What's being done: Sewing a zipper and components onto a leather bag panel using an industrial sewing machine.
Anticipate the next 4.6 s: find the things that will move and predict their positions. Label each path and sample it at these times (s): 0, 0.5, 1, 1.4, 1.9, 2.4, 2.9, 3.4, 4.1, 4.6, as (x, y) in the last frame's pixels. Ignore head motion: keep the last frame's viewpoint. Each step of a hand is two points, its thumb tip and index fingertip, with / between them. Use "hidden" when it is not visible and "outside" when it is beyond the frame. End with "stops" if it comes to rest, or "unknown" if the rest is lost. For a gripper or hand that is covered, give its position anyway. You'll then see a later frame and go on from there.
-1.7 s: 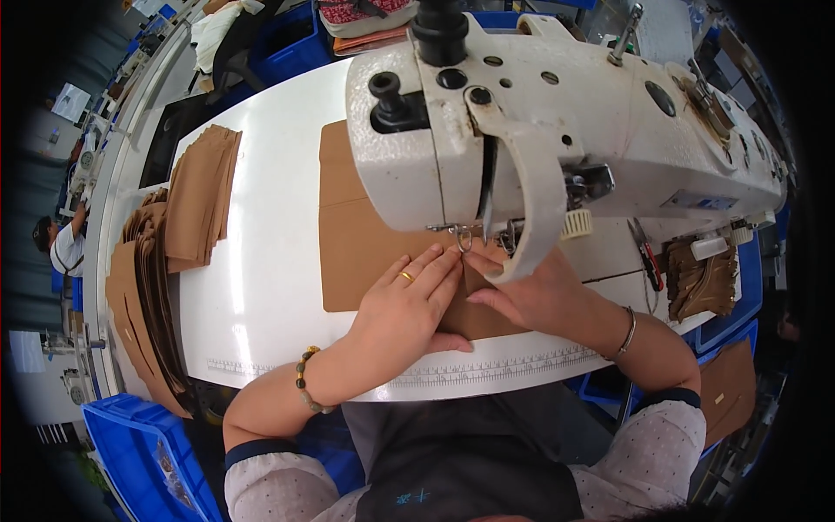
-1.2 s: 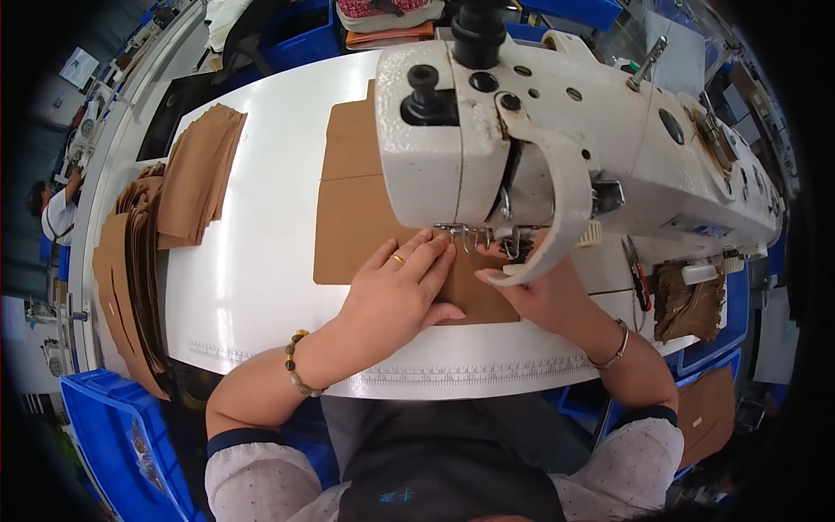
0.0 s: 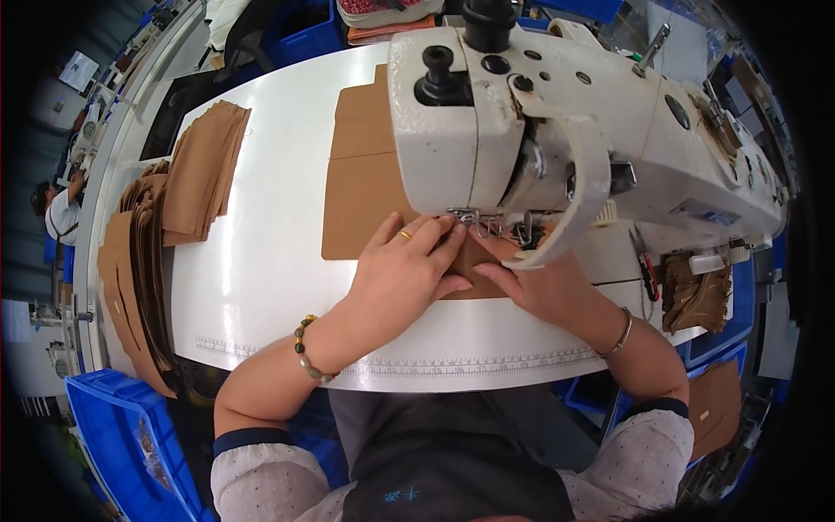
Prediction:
brown leather panel with zipper: (389, 196) (392, 191) (410, 184) (412, 184) (412, 183) (413, 187) (499, 248) (540, 256) (533, 250) (557, 269)
sewing machine handwheel: hidden hidden (782, 191) (787, 207) (786, 200) (780, 214) (782, 219) (774, 210) (776, 215) (787, 215)
left hand: (465, 286)/(457, 230) (464, 281)/(456, 229) (472, 275)/(465, 228) (474, 275)/(467, 228) (475, 274)/(467, 227) (510, 290)/(500, 253) (461, 304)/(477, 270) (464, 296)/(476, 277) (475, 271)/(501, 237) (493, 302)/(524, 264)

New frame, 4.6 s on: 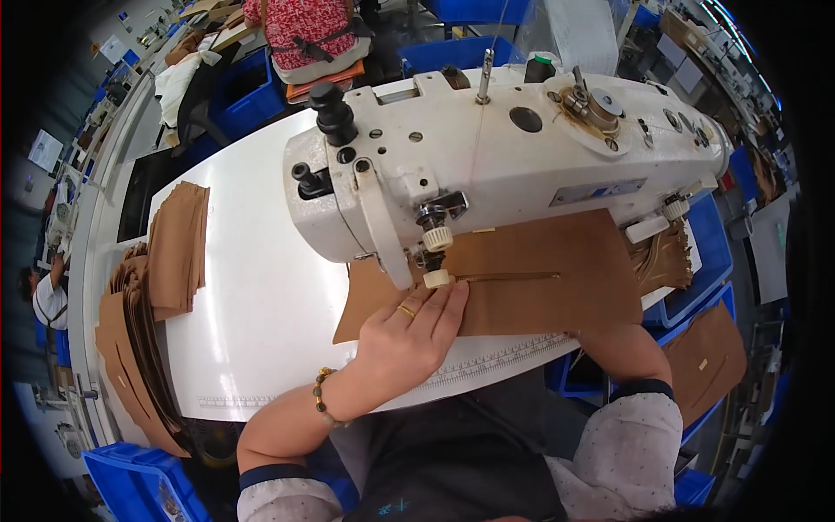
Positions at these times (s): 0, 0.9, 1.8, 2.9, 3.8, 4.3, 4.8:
brown leather panel with zipper: (496, 277) (406, 267) (429, 265) (417, 251) (417, 249) (460, 255) (464, 253)
sewing machine handwheel: (720, 151) (720, 151) (716, 154) (734, 160) (712, 188) (716, 156) hidden
left hand: (437, 319)/(454, 281) (387, 302)/(404, 291) (390, 295)/(398, 263) (407, 293)/(407, 263) (401, 294)/(405, 261) (408, 310)/(399, 275) (401, 302)/(398, 277)
right hand: (479, 322)/(475, 302) (448, 296)/(440, 284) (731, 142)/(726, 137) (746, 150)/(735, 147) (730, 175)/(721, 169) (430, 296)/(433, 272) (425, 299)/(435, 274)

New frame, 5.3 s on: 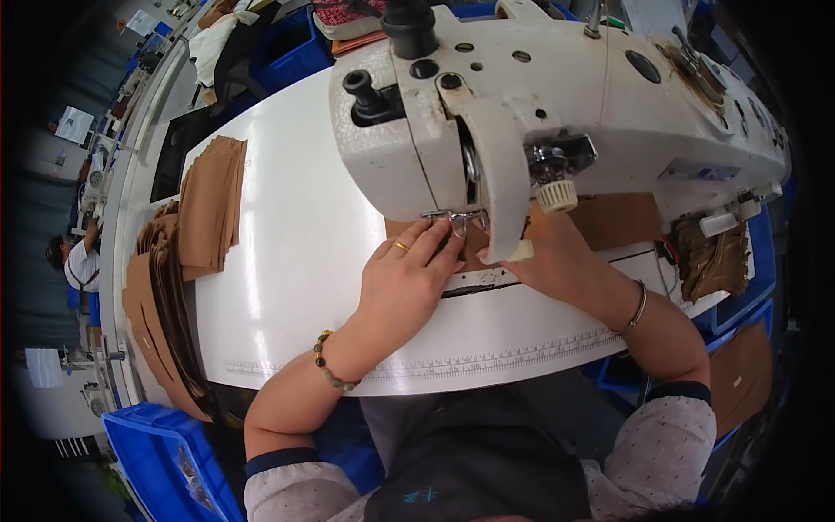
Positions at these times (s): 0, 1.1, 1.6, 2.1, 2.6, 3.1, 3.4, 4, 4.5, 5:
brown leather panel with zipper: (528, 224) (539, 230) (550, 234) (549, 230) (549, 229) (570, 258) (532, 326) (528, 306) (531, 303) (554, 296)
left hand: (456, 266)/(455, 236) (455, 260)/(455, 228) (447, 266)/(452, 242) (442, 265)/(446, 241) (442, 264)/(446, 240) (484, 345)/(485, 336) (460, 329)/(465, 313) (466, 384)/(474, 345) (470, 385)/(477, 356) (468, 374)/(461, 377)

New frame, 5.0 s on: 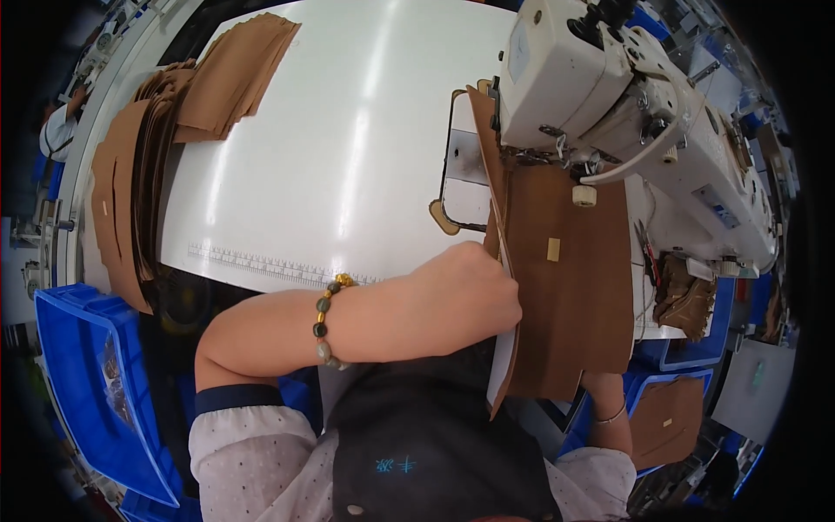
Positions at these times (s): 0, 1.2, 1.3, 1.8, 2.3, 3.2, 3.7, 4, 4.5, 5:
brown leather panel with zipper: (558, 268) (549, 263) (548, 263) (545, 265) (523, 275) (517, 269) (516, 271) (515, 273) (514, 271) (515, 265)
left hand: (468, 315)/(462, 316) (463, 343)/(474, 319) (462, 345)/(480, 320) (463, 345)/(478, 316) (439, 350)/(464, 329) (476, 253)/(479, 187) (482, 260)/(488, 194) (485, 260)/(490, 192) stops
right hand: (557, 333)/(563, 307) (563, 301)/(567, 277) (567, 294)/(570, 271) (589, 239)/(588, 222) (483, 296)/(496, 232) (495, 258)/(518, 217) (496, 266)/(511, 208) (497, 267)/(513, 210) (495, 265)/(511, 211) (496, 260)/(513, 207)

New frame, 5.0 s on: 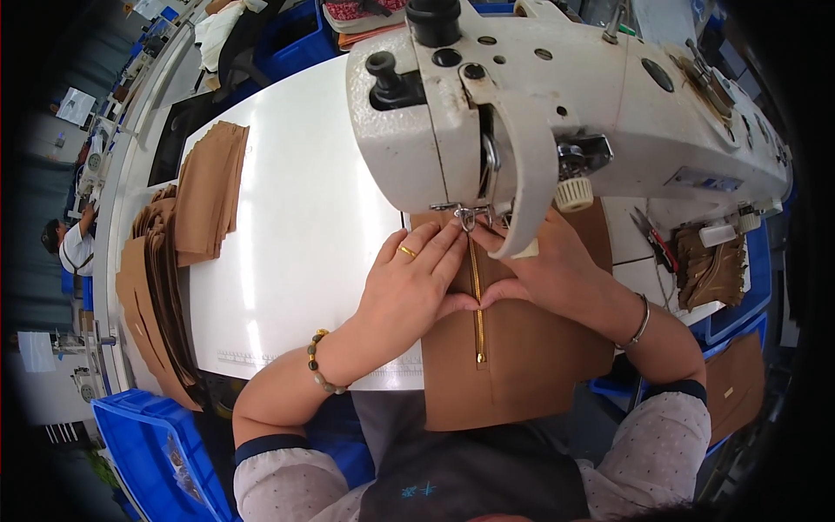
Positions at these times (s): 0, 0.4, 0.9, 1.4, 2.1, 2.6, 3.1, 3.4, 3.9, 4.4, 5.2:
brown leather panel with zipper: (506, 307) (505, 303) (509, 288) (511, 283) (504, 264) (503, 261) (507, 253) (503, 244) stops
left hand: (473, 306)/(459, 238) (471, 302)/(459, 234) (464, 331)/(452, 261) (470, 357)/(466, 287) (466, 313)/(464, 241) (464, 278)/(451, 226) (397, 295)/(402, 260) (443, 329)/(445, 298) (443, 318)/(468, 300) (441, 313)/(461, 291) (442, 328)/(440, 318)
right hand: (487, 307)/(492, 248) (487, 304)/(491, 244) (490, 344)/(496, 273) (495, 377)/(490, 301) (490, 335)/(484, 255) (489, 312)/(490, 242) (467, 383)/(457, 331) (514, 333)/(499, 311) (522, 328)/(501, 312) (521, 329)/(499, 315) (520, 336)/(495, 326)

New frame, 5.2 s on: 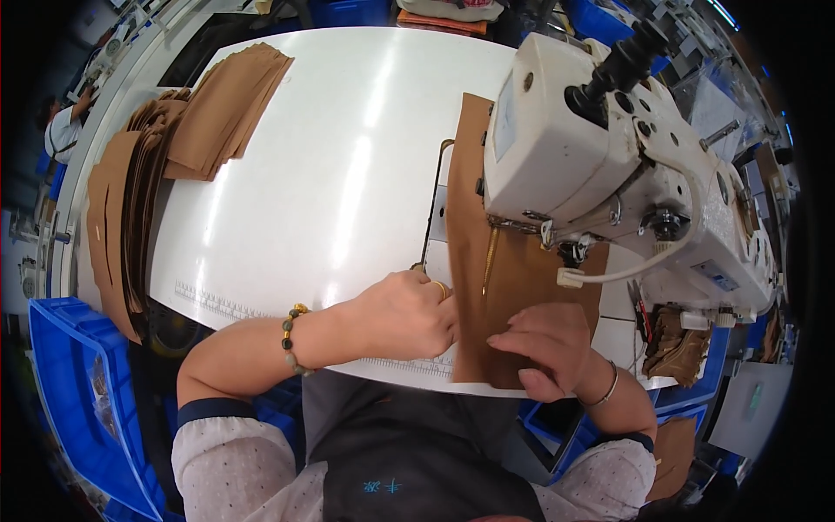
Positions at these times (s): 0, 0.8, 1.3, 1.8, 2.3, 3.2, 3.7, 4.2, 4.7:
brown leather panel with zipper: (522, 261) (514, 267) (511, 267) (510, 259) (512, 258) (511, 253) (499, 250) stops
left hand: (431, 327)/(433, 317) (443, 311)/(455, 272) (446, 351)/(472, 288) (452, 340)/(468, 280) (463, 298)/(477, 237) (461, 310)/(474, 254) (466, 293)/(480, 237) stops
right hand: (514, 357)/(496, 341) (477, 333)/(475, 298) (482, 332)/(485, 303) (488, 322)/(491, 292) (494, 285)/(495, 257) (508, 281)/(508, 253) (495, 276)/(500, 250) stops

